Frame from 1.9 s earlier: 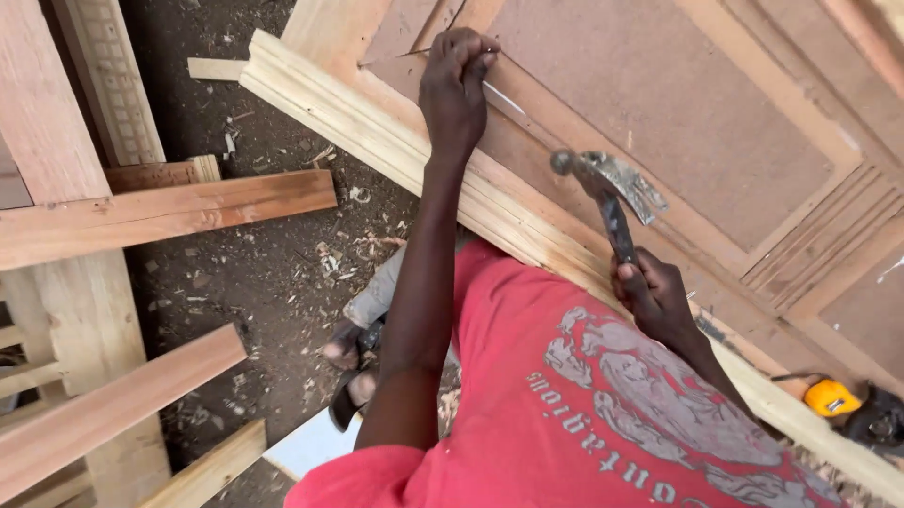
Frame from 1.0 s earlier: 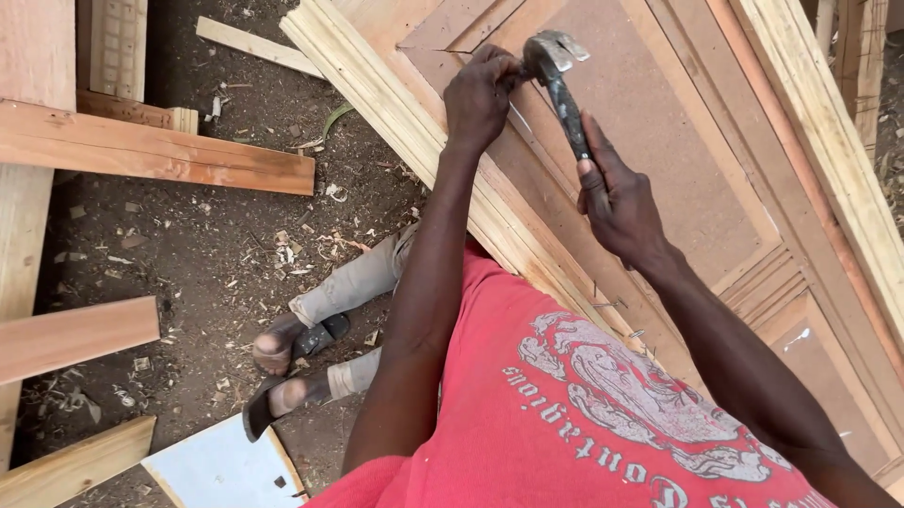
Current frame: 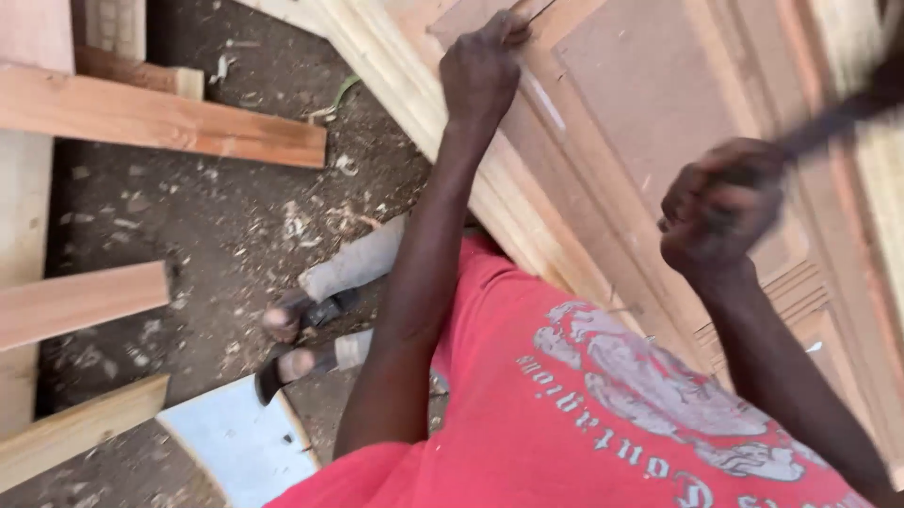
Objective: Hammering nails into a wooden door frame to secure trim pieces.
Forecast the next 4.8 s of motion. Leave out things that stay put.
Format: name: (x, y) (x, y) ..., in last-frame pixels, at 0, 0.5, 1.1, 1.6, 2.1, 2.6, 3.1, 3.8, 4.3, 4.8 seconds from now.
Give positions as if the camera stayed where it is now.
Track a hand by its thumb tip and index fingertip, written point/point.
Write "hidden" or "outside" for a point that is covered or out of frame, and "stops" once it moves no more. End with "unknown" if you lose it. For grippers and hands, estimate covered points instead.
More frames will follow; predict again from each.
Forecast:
metal claw hammer: (826, 127) (879, 173) (887, 180) (876, 124) (776, 69) (701, 100) (667, 208) (705, 439) (744, 443) (733, 452)
left hand: (493, 55)/(520, 39) (501, 45)/(524, 30) (505, 44)/(525, 29) (499, 47)/(525, 35) (506, 45)/(524, 33) (497, 55)/(525, 33) (503, 62)/(522, 29) (644, 310)/(647, 309) (469, 243)/(459, 267) (656, 349)/(666, 349)
right hand: (715, 194)/(697, 174) (801, 176)/(760, 188) (768, 208)/(741, 197) (762, 197)/(715, 194) (720, 171)/(689, 183) (690, 178)/(677, 191) (655, 262)/(640, 281) (654, 438)/(642, 427) (700, 421)/(691, 411) (694, 434)/(682, 415)

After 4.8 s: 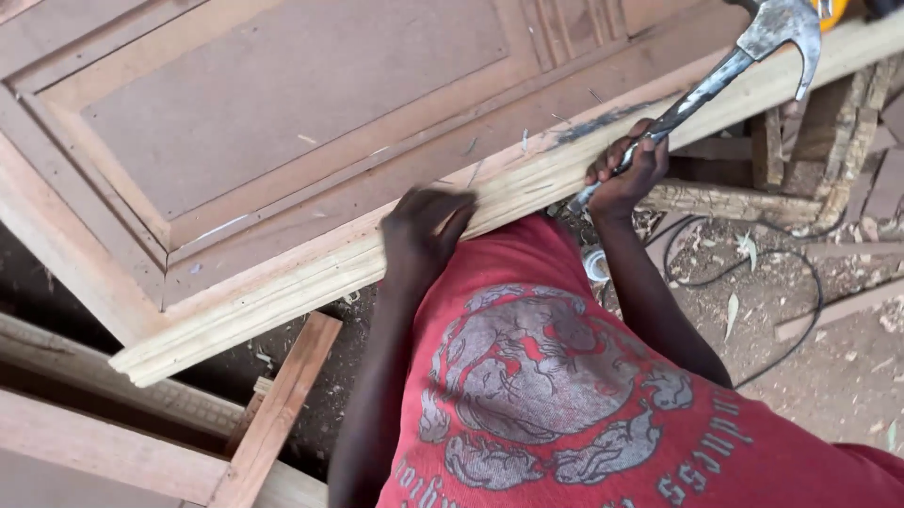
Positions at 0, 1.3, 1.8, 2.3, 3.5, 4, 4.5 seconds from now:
metal claw hammer: (710, 85) (825, 101) (758, 110) (725, 120) hidden hidden (731, 120)
left hand: (469, 204)/(470, 195) outside outside outside outside outside outside
right hand: (651, 139)/(633, 133) (739, 101)/(742, 108) (701, 94)/(714, 95) (676, 99)/(671, 112) unknown

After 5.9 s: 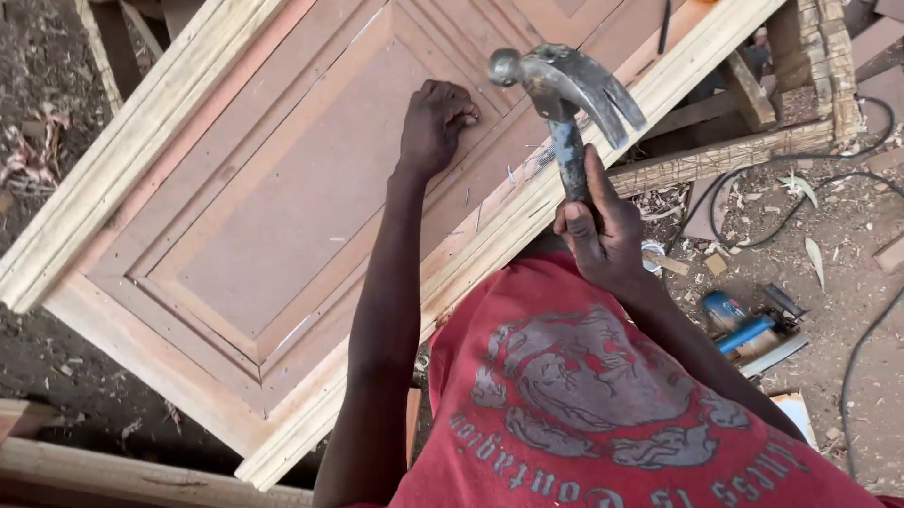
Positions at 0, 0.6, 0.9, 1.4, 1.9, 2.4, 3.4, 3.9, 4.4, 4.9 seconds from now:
metal claw hammer: (565, 138) (710, 133) (515, 113) (499, 135) (499, 142) (513, 159) (600, 144) (632, 134) (615, 141) (566, 131)
small steel nail: hidden hidden hidden hidden hidden hidden hidden (458, 196) (460, 157) (463, 141)
left hand: (463, 113)/(474, 119) (413, 107)/(430, 68) (421, 110)/(437, 74) (422, 108)/(438, 81) (419, 109)/(435, 82) (417, 104)/(433, 78) (447, 172)/(439, 171) (471, 219)/(461, 215) (458, 165)/(456, 162) (460, 150)/(468, 155)
right hand: (568, 210)/(588, 154) (633, 204)/(686, 154) (539, 170)/(547, 126) (521, 191)/(524, 149) (518, 193)/(520, 153) (536, 204)/(540, 165) (597, 195)/(616, 157) (614, 189)/(645, 151) (600, 201)/(631, 158) (565, 199)/(584, 147)

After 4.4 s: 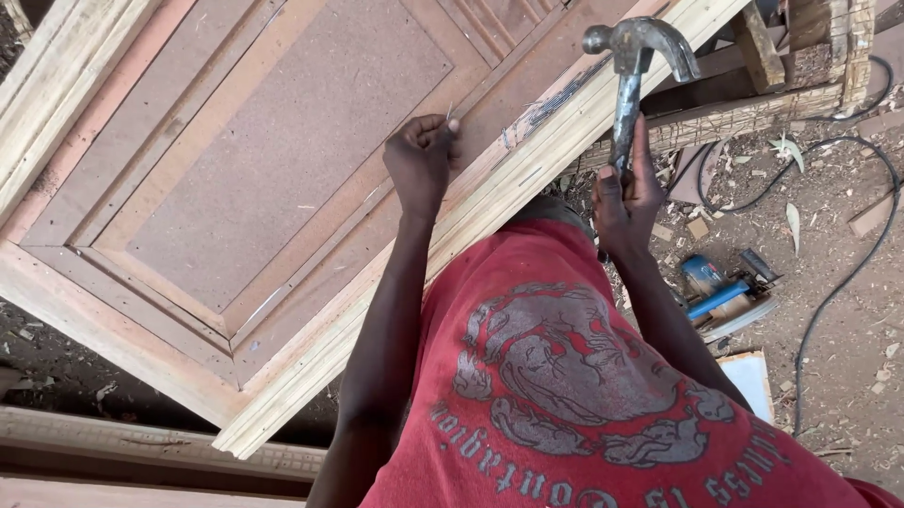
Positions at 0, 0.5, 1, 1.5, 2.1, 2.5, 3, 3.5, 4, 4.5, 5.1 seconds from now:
metal claw hammer: (627, 102) (574, 89) (520, 116) (616, 106) (624, 81) outside outside outside outside outside outside
small steel nail: (449, 113) (454, 93) (450, 89) (450, 86) hidden hidden hidden hidden hidden hidden hidden
left hand: (448, 124)/(445, 120) (451, 106)/(459, 111) (447, 101)/(453, 117) (444, 102)/(453, 117) (489, 159)/(482, 152) (513, 156)/(521, 136) (615, 50)/(620, 46) (663, 8)/(661, 9) (664, 4)/outside outside outside
right hand: (605, 171)/(643, 123) (568, 168)/(594, 109) (531, 175)/(542, 130) (572, 173)/(613, 125) (611, 147)/(644, 101) (692, 68)/(720, 27) (701, 12)/outside (715, 15)/outside (720, 20)/outside (709, 14)/outside outside

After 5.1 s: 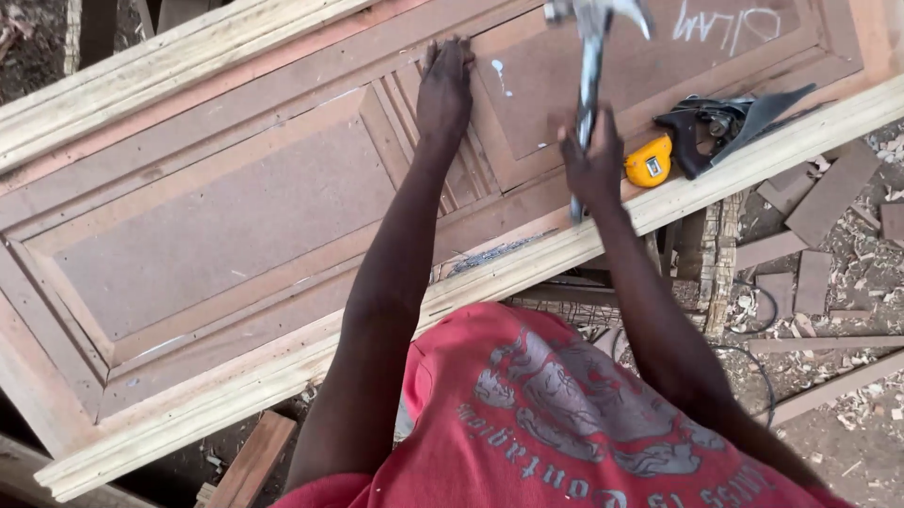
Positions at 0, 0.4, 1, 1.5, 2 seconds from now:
metal claw hammer: (590, 73) (523, 18) (555, 11) (597, 173) (580, 196)
left hand: (463, 63)/(468, 45) (461, 69)/(466, 47) (473, 94)/(483, 87) (503, 140)/(507, 133) (499, 156)/(498, 159)
right hand: (559, 128)/(576, 114) (521, 43)/(528, 18) (547, 54)/(556, 43) (595, 221)/(594, 187) (581, 244)/(595, 195)

